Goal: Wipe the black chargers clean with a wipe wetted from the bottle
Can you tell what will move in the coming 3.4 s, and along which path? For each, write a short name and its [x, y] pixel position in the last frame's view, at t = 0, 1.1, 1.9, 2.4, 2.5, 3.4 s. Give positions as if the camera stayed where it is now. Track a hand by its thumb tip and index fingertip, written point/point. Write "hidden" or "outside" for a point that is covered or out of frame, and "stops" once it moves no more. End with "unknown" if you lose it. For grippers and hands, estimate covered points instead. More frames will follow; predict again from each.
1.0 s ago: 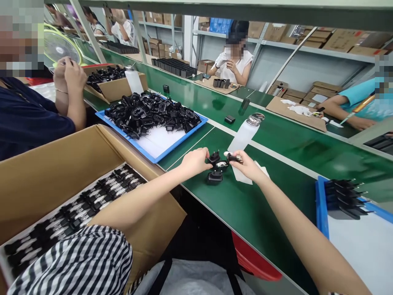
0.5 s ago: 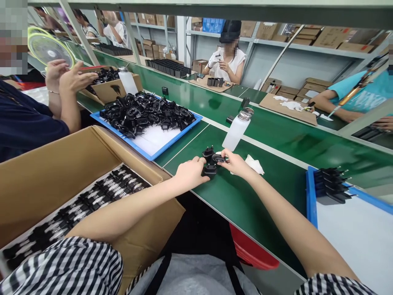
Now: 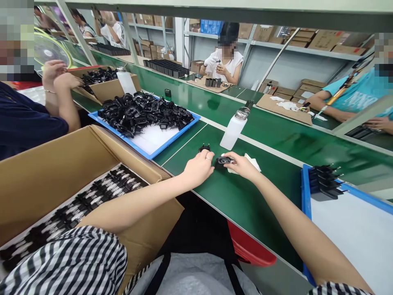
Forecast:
black charger: [224, 162] [225, 159] [229, 175] [215, 176] [211, 170] [211, 158]
black charger: [221, 115] [221, 115] [221, 115] [276, 133] [271, 137] [228, 172]
left hand: [211, 165]/[212, 155] [223, 165]/[220, 163] [224, 183]/[221, 174] [215, 181]/[214, 172] [210, 177]/[209, 167] [217, 169]/[205, 138]
right hand: [225, 164]/[223, 159] [225, 167]/[224, 163] [242, 175]/[236, 162] [267, 139]/[277, 135] [269, 139]/[280, 136] [212, 173]/[210, 136]

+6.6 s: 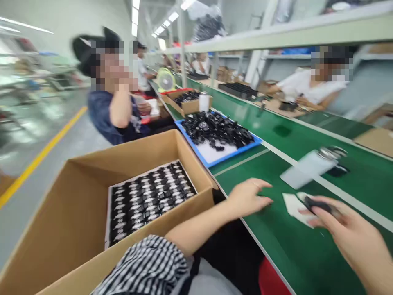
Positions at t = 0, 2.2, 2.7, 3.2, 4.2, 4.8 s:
black charger: [318, 206] [258, 176] stops
black charger: hidden hidden [260, 205] [267, 199] [264, 204] [264, 203]
left hand: [273, 203]/[272, 188] [231, 151]/[233, 145] [222, 139]/[225, 135] [271, 188]/[271, 184] [257, 205]/[262, 196] [255, 201]/[253, 200]

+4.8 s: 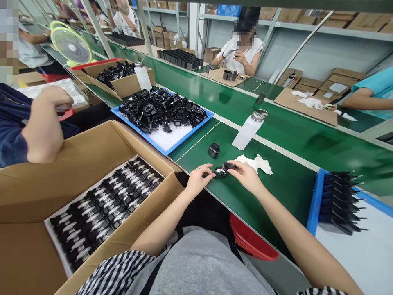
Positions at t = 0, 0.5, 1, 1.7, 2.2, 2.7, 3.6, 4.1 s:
black charger: [214, 150] [214, 150] [214, 150] [214, 150] [214, 150] [214, 150] [222, 153] [354, 239]
black charger: [221, 172] [223, 171] [228, 170] [225, 173] [224, 173] [224, 172] [219, 158] [355, 249]
left hand: [214, 174]/[212, 173] [221, 175]/[221, 165] [221, 174]/[222, 173] [220, 179]/[215, 177] [219, 181]/[214, 176] [219, 178]/[213, 176] [219, 169]/[220, 152] [264, 198]/[269, 186]
right hand: [228, 169]/[226, 162] [224, 174]/[221, 165] [227, 174]/[226, 172] [225, 175]/[224, 174] unknown

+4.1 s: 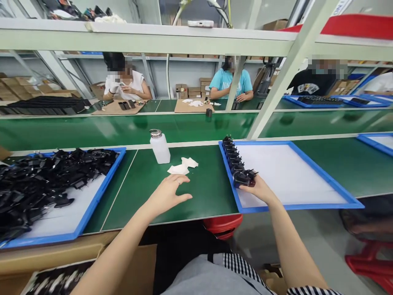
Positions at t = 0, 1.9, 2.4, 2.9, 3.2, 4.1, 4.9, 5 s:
white wipe: [178, 170] [178, 170] [178, 170] [178, 170] [178, 170] [170, 186] [171, 181] [168, 184]
right hand: [238, 185]/[240, 173] outside outside [140, 240]/[148, 243] [184, 163]/[181, 163] [177, 191]/[168, 184] [171, 157]/[175, 148] [166, 153]/[172, 143]

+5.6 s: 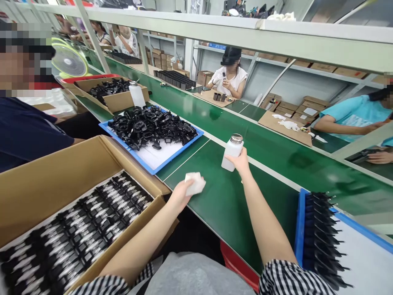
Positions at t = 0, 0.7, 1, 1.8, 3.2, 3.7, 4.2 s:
white plastic bottle with metal cap: [232, 153] [223, 172] [223, 173] [225, 161] [231, 151] hidden hidden
white wipe: [195, 184] [197, 170] [197, 171] [196, 165] [205, 172] hidden hidden
left hand: [195, 178]/[200, 175] [196, 161]/[198, 159] [198, 164]/[198, 161] [199, 165]/[196, 158] unknown
right hand: [225, 156]/[237, 146] [223, 182]/[220, 165] [224, 182]/[219, 165] [220, 166]/[227, 153] [202, 178]/[201, 177] unknown

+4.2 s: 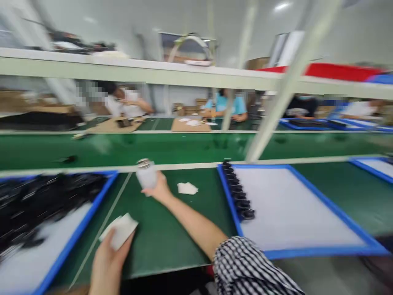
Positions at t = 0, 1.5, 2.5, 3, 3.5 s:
white plastic bottle with metal cap: hidden [143, 212] [133, 188] [118, 203] [118, 203]
white wipe: hidden [106, 229] [98, 236] [111, 232] [116, 234]

